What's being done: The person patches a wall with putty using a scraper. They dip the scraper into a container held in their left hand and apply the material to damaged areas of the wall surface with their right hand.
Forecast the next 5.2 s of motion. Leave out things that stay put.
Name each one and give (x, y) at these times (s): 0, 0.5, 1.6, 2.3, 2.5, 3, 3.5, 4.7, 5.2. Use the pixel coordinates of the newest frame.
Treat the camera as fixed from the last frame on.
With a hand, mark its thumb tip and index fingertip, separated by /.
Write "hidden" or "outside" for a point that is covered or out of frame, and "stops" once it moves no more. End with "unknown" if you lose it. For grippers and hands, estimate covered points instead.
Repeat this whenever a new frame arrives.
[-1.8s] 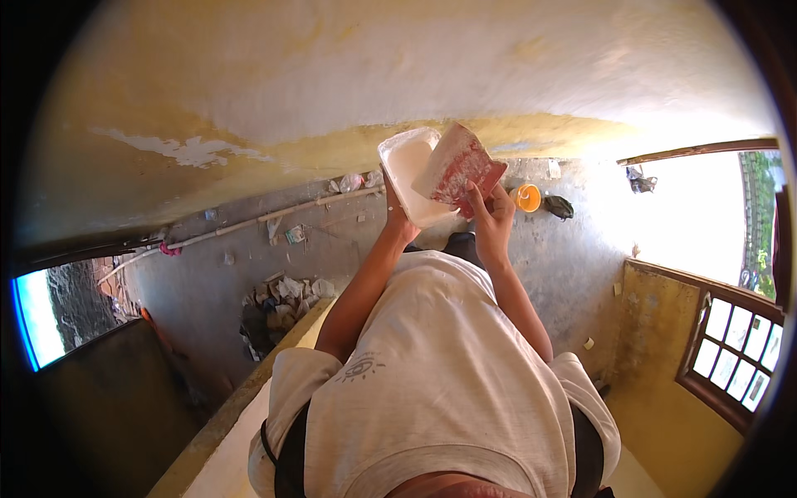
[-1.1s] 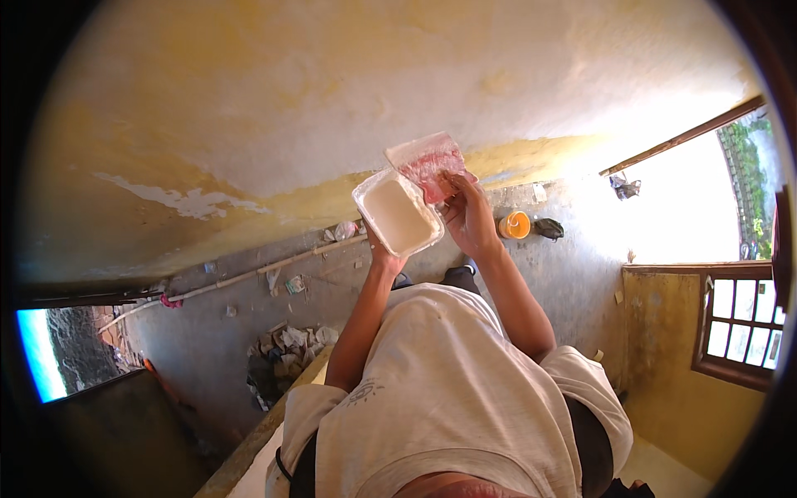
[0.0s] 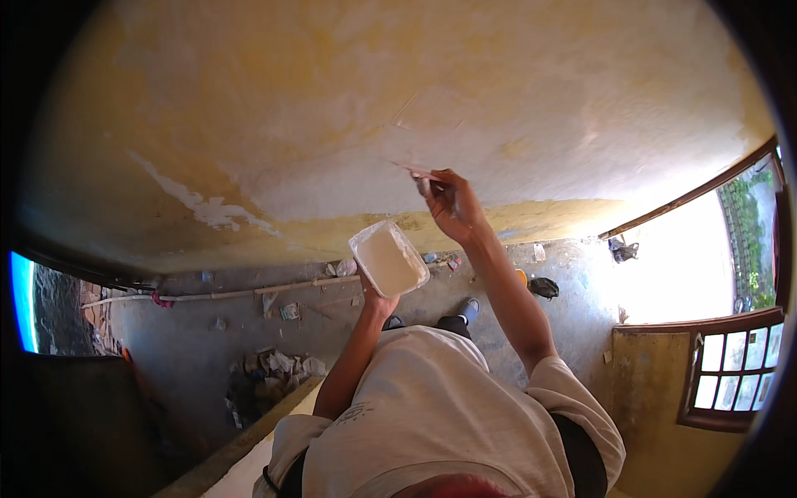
white plastic putty container: (389, 259) (387, 262) (391, 257) (406, 245) (401, 251) (409, 249) (421, 254) (423, 262) (424, 253)
red plastic scraper: (417, 172) (567, 29) (443, 182) (469, 187) (447, 189) (615, 151) (475, 179) (625, 144) (475, 152)
left hand: (362, 255)/(381, 244) (365, 260)/(383, 248) (365, 256)/(381, 243) (377, 244)/(397, 230) (376, 255)/(393, 240) (385, 255)/(400, 238) (397, 260)/(412, 245) (400, 268)/(411, 251) (399, 256)/(415, 238)
right hand: (440, 171)/(428, 173) (596, 61)/(576, 38) (457, 180)/(446, 180) (486, 186)/(468, 188) (463, 188)/(452, 186) (628, 156)/(617, 138) (485, 177)/(476, 178) (632, 165)/(631, 156) (488, 155)/(481, 151)

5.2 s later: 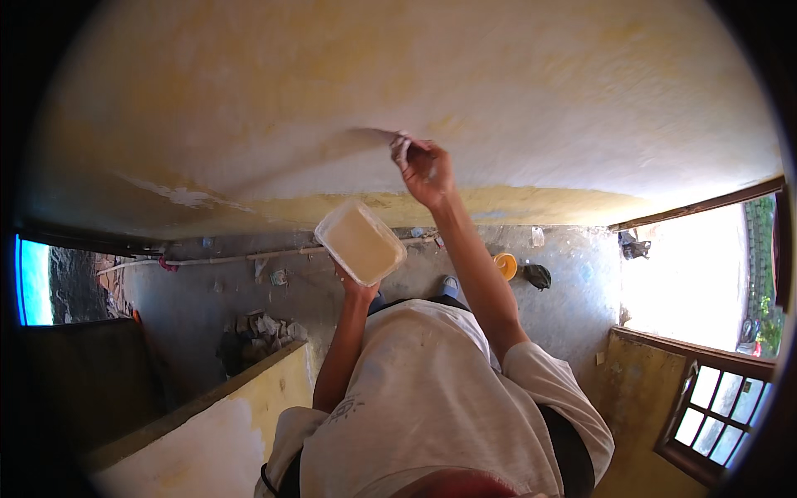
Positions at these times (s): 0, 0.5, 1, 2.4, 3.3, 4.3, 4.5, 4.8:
white plastic putty container: (360, 243) (354, 239) (359, 242) (376, 249) (308, 271) (300, 290) (302, 285) (335, 245)
red plastic scraper: (401, 137) (492, 169) (491, 115) (598, 139) (427, 171) (422, 209) (427, 195) (469, 130)
left hand: (332, 246)/(352, 227) (325, 244)/(343, 224) (329, 247)/(345, 228) (354, 252)/(371, 239) (285, 276)/(303, 260) (285, 300)/(296, 287) (281, 294)/(297, 280) (312, 247)/(330, 232)
right hand: (419, 139)/(408, 135) (512, 177)/(496, 162) (520, 131)/(513, 120) (608, 158)/(598, 140) (442, 167)/(434, 168) (429, 206)/(418, 207) (437, 192)/(426, 192) (481, 123)/(470, 128)

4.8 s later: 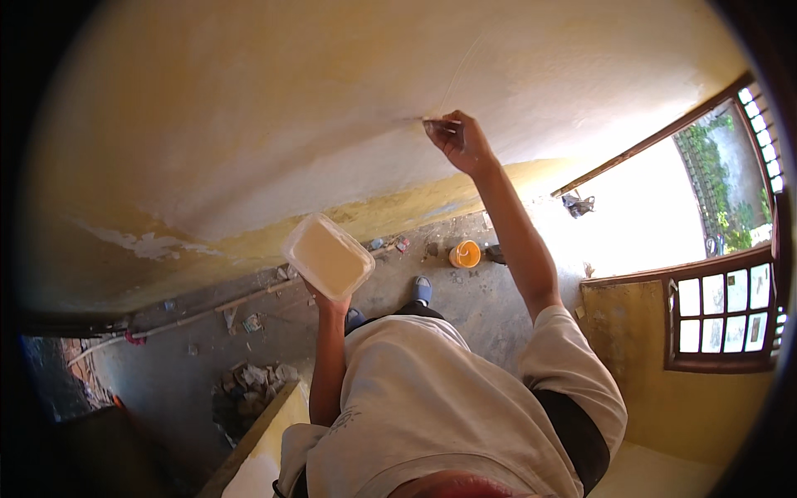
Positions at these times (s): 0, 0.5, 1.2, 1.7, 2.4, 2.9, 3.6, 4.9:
white plastic putty container: (327, 256) (336, 247) (292, 300) (339, 248) (291, 298) (299, 284) (300, 269) (314, 259)
red plastic scraper: (441, 122) (494, 49) (383, 191) (532, 33) (374, 218) (358, 166) (382, 174) (400, 173)
left hand: (305, 264)/(319, 246) (312, 251)/(324, 233) (271, 309)/(284, 290) (315, 252)/(332, 237) (271, 310)/(285, 292) (278, 290)/(292, 272) (279, 276)/(294, 259) (293, 268)/(308, 250)
right hand: (451, 114)/(442, 120) (530, 63)/(517, 54) (394, 183)/(381, 189) (550, 17)/(525, 10) (380, 215)/(369, 217) (373, 158)/(365, 162) (405, 179)/(395, 174) (414, 174)/(408, 171)

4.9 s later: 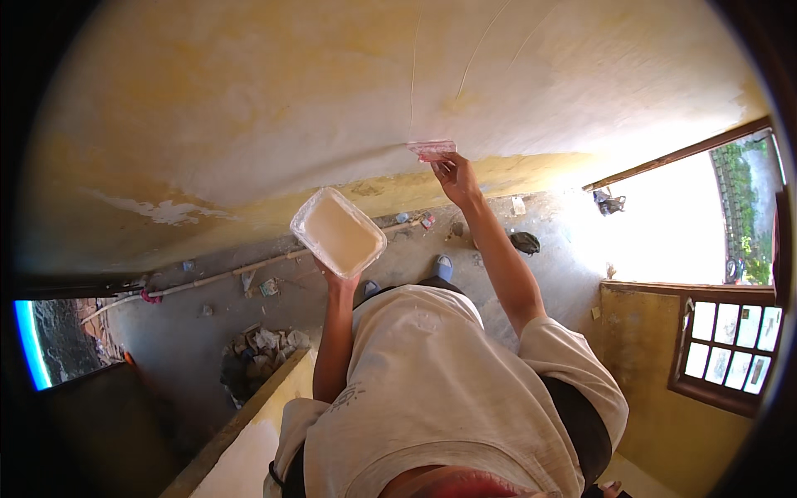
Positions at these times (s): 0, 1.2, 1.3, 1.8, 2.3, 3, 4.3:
white plastic putty container: (337, 233) (342, 230) (339, 230) (344, 226) (342, 227) (332, 236) (312, 249)
red plastic scraper: (433, 151) (511, 101) (509, 106) (615, 62) (516, 49) (285, 125) (333, 132)
left hand: (315, 240)/(331, 222) (317, 228)/(336, 213) (315, 228)/(333, 214) (320, 222)/(340, 208) (319, 225)/(338, 211) (307, 239)/(324, 221) (297, 248)/(313, 231)
right hand: (448, 153)/(442, 150) (539, 118)/(526, 108) (530, 126)/(520, 114) (621, 79)/(611, 75) (517, 80)/(523, 56) (300, 149)/(283, 134) (344, 158)/(328, 138)

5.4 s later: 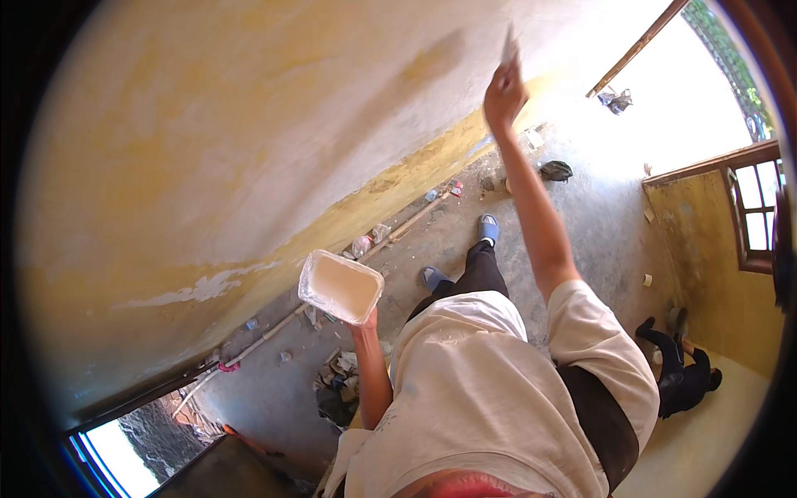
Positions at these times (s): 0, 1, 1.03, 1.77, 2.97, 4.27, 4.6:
white plastic putty container: (340, 286) (341, 289) (340, 293) hidden (350, 272) (326, 276) (339, 261)
red plastic scraper: (509, 50) (501, 42) (481, 49) (509, 89) (503, 65) (397, 161) (571, 9)
right hand: (488, 77)/(500, 56) (498, 59)/(503, 50) (482, 64)/(491, 52) (499, 98)/(497, 94) (486, 85)/(501, 66) (408, 187)/(405, 164) (562, 27)/(577, 10)

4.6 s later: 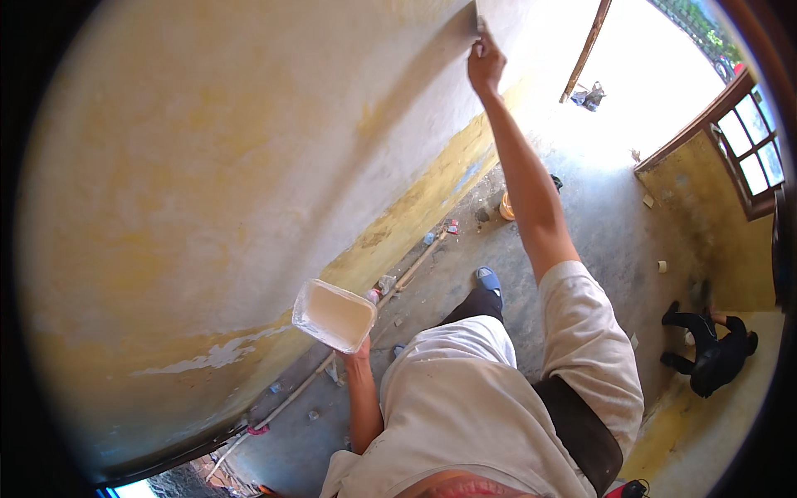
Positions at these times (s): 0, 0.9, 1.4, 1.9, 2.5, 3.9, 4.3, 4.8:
white plastic putty container: (334, 316) (338, 316) (323, 341) (335, 320) (339, 318) (447, 210) stops
red plastic scraper: (478, 21) (422, 35) (352, 275) (320, 305) (321, 305) (456, 180) stops
left hand: (324, 324)/(332, 306) (321, 328)/(328, 307) (311, 360)/(319, 337) (313, 320)/(326, 294) (318, 319)/(330, 294) (423, 208)/(444, 188) (420, 200)/(443, 181) (431, 203)/(448, 190)
right hand: (477, 42)/(484, 20) (415, 65)/(417, 40) (357, 283)/(343, 271) (330, 297)/(325, 292) (328, 306)/(325, 302) (466, 193)/(462, 185) (470, 181)/(465, 172) (470, 188)/(469, 178)

